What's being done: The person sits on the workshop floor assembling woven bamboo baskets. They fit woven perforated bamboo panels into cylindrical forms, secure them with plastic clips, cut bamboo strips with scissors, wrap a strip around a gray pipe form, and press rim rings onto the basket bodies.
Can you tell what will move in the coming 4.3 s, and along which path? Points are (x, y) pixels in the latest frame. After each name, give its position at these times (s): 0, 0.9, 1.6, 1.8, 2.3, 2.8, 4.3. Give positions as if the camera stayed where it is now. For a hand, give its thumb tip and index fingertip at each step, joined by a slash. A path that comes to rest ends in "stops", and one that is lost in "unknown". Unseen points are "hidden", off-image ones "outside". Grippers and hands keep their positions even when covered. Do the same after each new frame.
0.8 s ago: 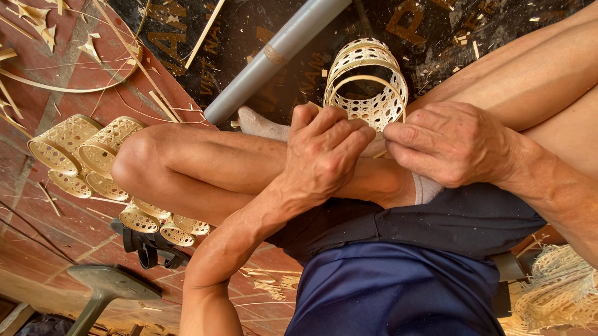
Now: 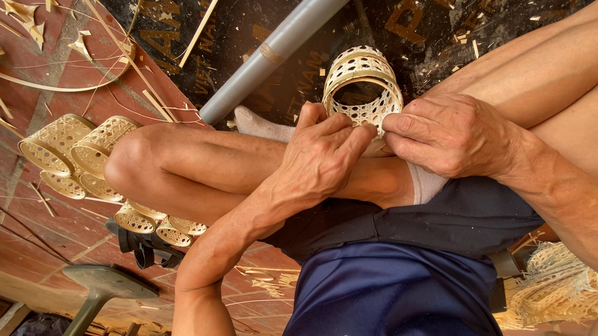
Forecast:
woven bamboo basket cylinder with rim ring: (363, 90) (353, 102) (345, 81) (345, 77) (349, 65) (357, 82) (337, 91)
left hand: (363, 148)/(369, 132) (352, 151)/(359, 140) (351, 137)/(356, 121) (355, 130)/(362, 116) (364, 131)/(357, 126) (368, 138)/(360, 130) (340, 143)/(343, 135)
right hand: (406, 147)/(400, 135) (399, 147)/(388, 137) (391, 119)/(381, 114) (391, 108)/(381, 103) (373, 87)/(356, 70) (393, 136)/(376, 131) (384, 145)/(382, 134)

